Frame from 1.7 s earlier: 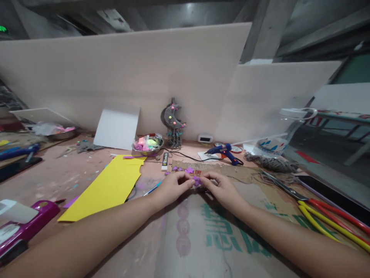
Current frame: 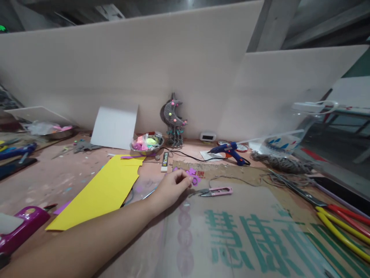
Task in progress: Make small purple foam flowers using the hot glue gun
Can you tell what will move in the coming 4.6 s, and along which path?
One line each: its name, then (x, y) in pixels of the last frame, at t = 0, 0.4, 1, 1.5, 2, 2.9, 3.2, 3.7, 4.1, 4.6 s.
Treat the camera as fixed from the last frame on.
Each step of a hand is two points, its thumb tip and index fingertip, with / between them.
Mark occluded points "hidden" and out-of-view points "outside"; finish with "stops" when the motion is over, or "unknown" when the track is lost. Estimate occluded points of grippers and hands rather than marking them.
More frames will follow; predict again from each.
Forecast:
purple foam flower: (195, 180) (195, 184) (199, 184) (189, 173) (192, 177) (196, 181) (197, 182) (195, 179) stops
gray yarn strand: (218, 178) (218, 178) (211, 181) (207, 183) (210, 173) (218, 173) (215, 174) (208, 176) (237, 145) (219, 177)
left hand: (194, 178)/(190, 185) (195, 181)/(192, 187) (196, 182)/(196, 186) (188, 171)/(185, 176) (192, 175)/(190, 179) (195, 179)/(191, 187) (196, 180)/(193, 187) (196, 178)/(191, 185) (192, 174)/(190, 179) (192, 177)/(192, 181)

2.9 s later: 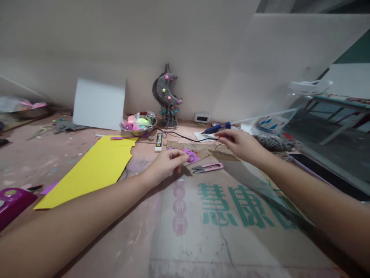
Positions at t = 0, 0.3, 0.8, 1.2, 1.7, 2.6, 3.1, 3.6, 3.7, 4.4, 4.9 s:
pink thread snips: (208, 168) (208, 168) (208, 168) (208, 168) (206, 168) hidden hidden (239, 177) stops
gray yarn strand: (213, 150) (209, 151) (203, 152) (235, 120) (214, 153) (203, 156) (198, 157) (196, 159) (196, 160) (206, 150) (206, 160)
left hand: (191, 155)/(187, 163) (192, 156)/(188, 163) (191, 154)/(186, 161) (188, 151)/(185, 156) (188, 153)/(187, 158) (191, 160)/(188, 164) (192, 159)/(190, 161) (192, 157)/(191, 152) (192, 157)/(191, 154) (189, 153)/(187, 158) (188, 153)/(184, 156)
right hand: (220, 137)/(216, 135) (201, 154)/(193, 136) (202, 147)/(201, 151) (245, 111)/(242, 117) (210, 168)/(205, 174) (196, 156)/(196, 160) (195, 158)/(195, 161) (194, 161)/(193, 165) (193, 162)/(191, 167) (205, 149)/(201, 155) (208, 150)/(206, 147)

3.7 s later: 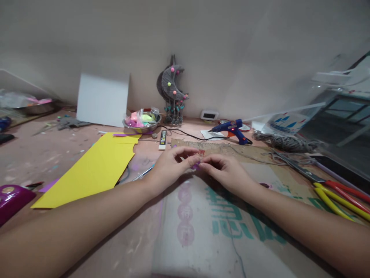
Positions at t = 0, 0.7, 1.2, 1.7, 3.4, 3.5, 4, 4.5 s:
purple foam flower: (196, 164) (195, 153) (193, 152) (193, 153) (188, 149) (188, 148) (193, 151) (196, 155)
blue hot glue gun: (231, 127) (231, 127) (231, 127) (231, 127) (232, 126) (231, 126) (245, 115) (215, 143)
gray yarn strand: (203, 161) (214, 150) (214, 162) (205, 169) stops
left hand: (199, 158)/(198, 154) (196, 153)/(193, 159) (195, 153)/(190, 157) (194, 153)/(190, 157) (185, 147)/(185, 151) (186, 146)/(185, 151) (190, 150)/(188, 154) (195, 155)/(193, 160)
right hand: (201, 164)/(198, 169) (214, 149)/(209, 156) (219, 151)/(216, 147) (294, 105)/(269, 103) (230, 137)/(233, 133) (229, 136)/(233, 135) (230, 124)/(227, 132) (201, 153)/(201, 152)

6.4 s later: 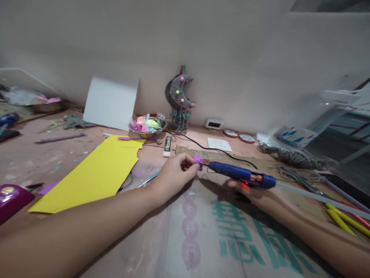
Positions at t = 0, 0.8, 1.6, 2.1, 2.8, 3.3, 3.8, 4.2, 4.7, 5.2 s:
purple foam flower: (199, 163) (199, 163) (199, 162) (199, 161) (198, 160) (199, 161) (199, 161) (201, 162) (193, 156) (191, 156)
blue hot glue gun: (240, 175) (241, 174) (242, 172) (243, 171) (242, 172) (245, 169) (263, 133) (238, 137) stops
gray yarn strand: (211, 181) (211, 181) (211, 181) (211, 181) (211, 181) (211, 181) (211, 181) (211, 181) (211, 181) (192, 176)
left hand: (199, 166)/(196, 168) (200, 166)/(197, 169) (199, 165)/(196, 168) (199, 163)/(195, 166) (199, 163)/(195, 166) (199, 162)/(194, 165) (199, 161)/(194, 166) (200, 161)/(195, 166) (193, 153)/(189, 157) (190, 152)/(187, 156)
right hand: (227, 179)/(228, 178) (228, 177)/(230, 181) (230, 175)/(232, 180) (230, 175)/(229, 180) (229, 177)/(231, 181) (233, 173)/(232, 177) (250, 140)/(249, 142) (232, 142)/(236, 146) (247, 158)/(247, 151) (194, 174)/(196, 178)

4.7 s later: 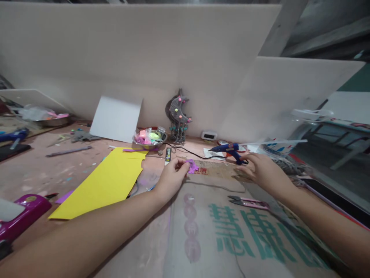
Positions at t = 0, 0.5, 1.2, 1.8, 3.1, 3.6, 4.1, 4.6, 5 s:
purple foam flower: (191, 165) (190, 165) (198, 174) (201, 180) (202, 183) (203, 183) (202, 184) (202, 183) (204, 180)
gray yarn strand: (219, 188) (192, 184) (210, 180) stops
left hand: (192, 163)/(189, 166) (189, 162)/(187, 165) (198, 174)/(198, 176) (200, 180)/(201, 181) stops
right hand: (237, 167)/(238, 160) (193, 182)/(195, 185) (214, 177)/(213, 180) (212, 181)/(212, 184) (210, 178)/(209, 180) (209, 179)/(207, 179) (214, 181)/(206, 184) (214, 181)/(205, 184) (206, 184)/(205, 170)

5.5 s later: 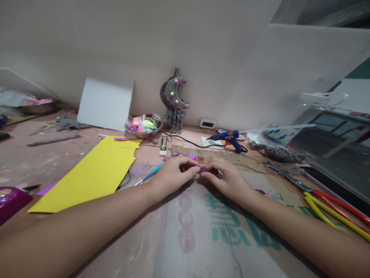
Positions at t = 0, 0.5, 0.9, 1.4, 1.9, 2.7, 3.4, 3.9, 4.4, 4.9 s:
gray yarn strand: (205, 168) (205, 166) hidden hidden hidden hidden (204, 167) (203, 167) (204, 174) (203, 177)
right hand: (203, 172)/(205, 175) (208, 168)/(199, 159) (206, 167)/(197, 161) (202, 168)/(202, 166) (205, 167)/(202, 172) (204, 169)/(202, 172) (205, 168)/(203, 172) (205, 167)/(203, 172) (207, 163)/(207, 173) (209, 161)/(209, 172)

